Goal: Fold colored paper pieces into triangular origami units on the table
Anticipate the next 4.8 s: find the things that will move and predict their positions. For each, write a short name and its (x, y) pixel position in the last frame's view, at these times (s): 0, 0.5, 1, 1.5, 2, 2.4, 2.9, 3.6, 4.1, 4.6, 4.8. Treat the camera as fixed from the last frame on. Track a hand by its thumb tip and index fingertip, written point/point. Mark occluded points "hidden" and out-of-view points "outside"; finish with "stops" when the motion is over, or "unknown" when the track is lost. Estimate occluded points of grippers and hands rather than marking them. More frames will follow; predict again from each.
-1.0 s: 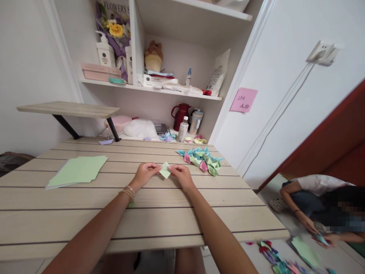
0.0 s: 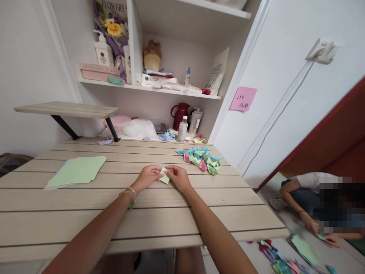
light green origami boat: (164, 176) (164, 176) (163, 167) (162, 163) (165, 164) (164, 165) (164, 166) (164, 168) (163, 170) stops
left hand: (165, 176)/(162, 172) (165, 177)/(163, 170) (163, 169)/(161, 166) (162, 169)/(160, 169) (160, 166)/(160, 166) (160, 166)/(159, 167) (162, 167)/(160, 169) (165, 172)/(164, 170) stops
right hand: (166, 172)/(165, 169) (166, 172)/(165, 173) (163, 174)/(164, 173) (169, 167)/(167, 167) (170, 167)/(169, 166) (170, 166)/(170, 167) (169, 167)/(170, 169) (168, 168)/(167, 167) (165, 170)/(165, 170) stops

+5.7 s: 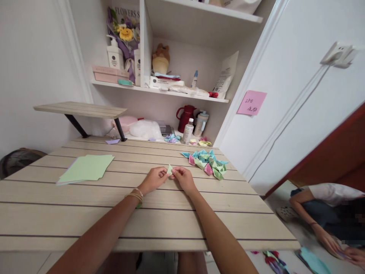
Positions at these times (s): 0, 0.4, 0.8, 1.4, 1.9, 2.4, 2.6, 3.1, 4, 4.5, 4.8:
left hand: (171, 176)/(169, 178) (173, 176)/(173, 175) (171, 174)/(173, 169) (170, 173)/(168, 168) (170, 175)/(165, 168) (171, 178)/(170, 173) (171, 178)/(171, 173) (169, 173)/(168, 169) stops

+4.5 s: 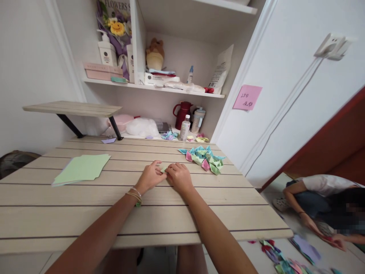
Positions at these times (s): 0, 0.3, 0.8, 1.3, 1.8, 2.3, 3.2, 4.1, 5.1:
left hand: (164, 176)/(164, 164) (165, 175)/(164, 164) (165, 174)/(165, 166) (163, 173)/(163, 168) (162, 171)/(166, 170) (166, 175)/(170, 172) (165, 175)/(165, 177) (164, 171)/(165, 173) (164, 173)/(162, 173)
right hand: (167, 174)/(166, 174) (170, 172)/(168, 172) (169, 175)/(167, 174) (171, 174)/(168, 170) (172, 171)/(169, 168) (172, 171)/(168, 170) (171, 172)/(170, 166) (170, 175)/(164, 170) (167, 175)/(167, 169)

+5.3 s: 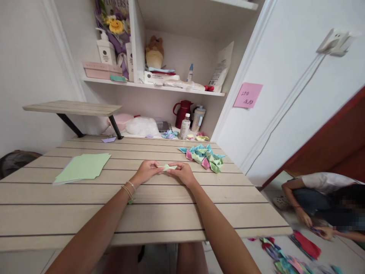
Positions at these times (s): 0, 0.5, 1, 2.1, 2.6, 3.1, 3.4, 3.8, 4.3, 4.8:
light green origami boat: (168, 167) (167, 167) (168, 166) (164, 165) (229, 170) (216, 169) (226, 176) stops
light green paper sheet: (84, 167) (84, 167) (84, 167) (84, 167) (84, 167) (80, 165) (141, 163) (159, 167) (162, 164) (162, 162)
left hand: (164, 169)/(162, 170) (164, 169)/(159, 161) (165, 168)/(163, 165) (161, 166)/(156, 154) unknown
right hand: (169, 172)/(168, 167) (168, 170)/(169, 166) (170, 168)/(168, 168) (174, 167)/(170, 166) (235, 172)/(231, 171) (217, 177)/(216, 166) (169, 169)/(176, 147) (175, 166)/(178, 155) (172, 173)/(170, 166) (169, 166)/(175, 159)

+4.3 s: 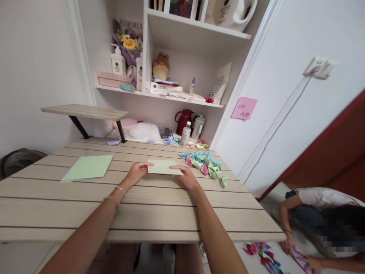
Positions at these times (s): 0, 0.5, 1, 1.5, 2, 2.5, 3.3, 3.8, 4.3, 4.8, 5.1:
left hand: (152, 170)/(153, 167) (160, 170)/(155, 163) (160, 173)/(155, 164) (160, 172)/(156, 165) (160, 173)/(156, 166) (161, 173)/(157, 167) (153, 167)/(155, 168) (157, 169)/(157, 165) (158, 172)/(157, 168) (160, 172)/(159, 172) (161, 172)/(160, 171)
right hand: (174, 176)/(172, 170) (170, 169)/(176, 163) (166, 172)/(176, 160) (165, 172)/(174, 162) (166, 173)/(174, 163) (166, 172)/(174, 161) (171, 172)/(169, 170) (166, 173)/(168, 162) (169, 177)/(168, 172) (170, 172)/(173, 172) (168, 173)/(172, 174)

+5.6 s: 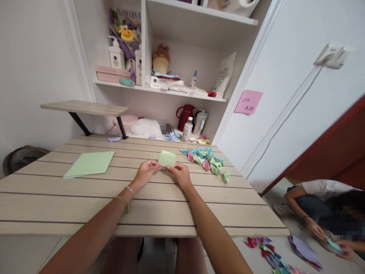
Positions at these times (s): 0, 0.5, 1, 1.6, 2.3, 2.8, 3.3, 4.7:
right hand: (169, 168)/(169, 170) (171, 165)/(175, 169) (170, 166)/(173, 169) (169, 167)/(175, 166) (167, 170)/(175, 164) (165, 173)/(172, 161) (166, 171)/(173, 163) (167, 173)/(171, 158)

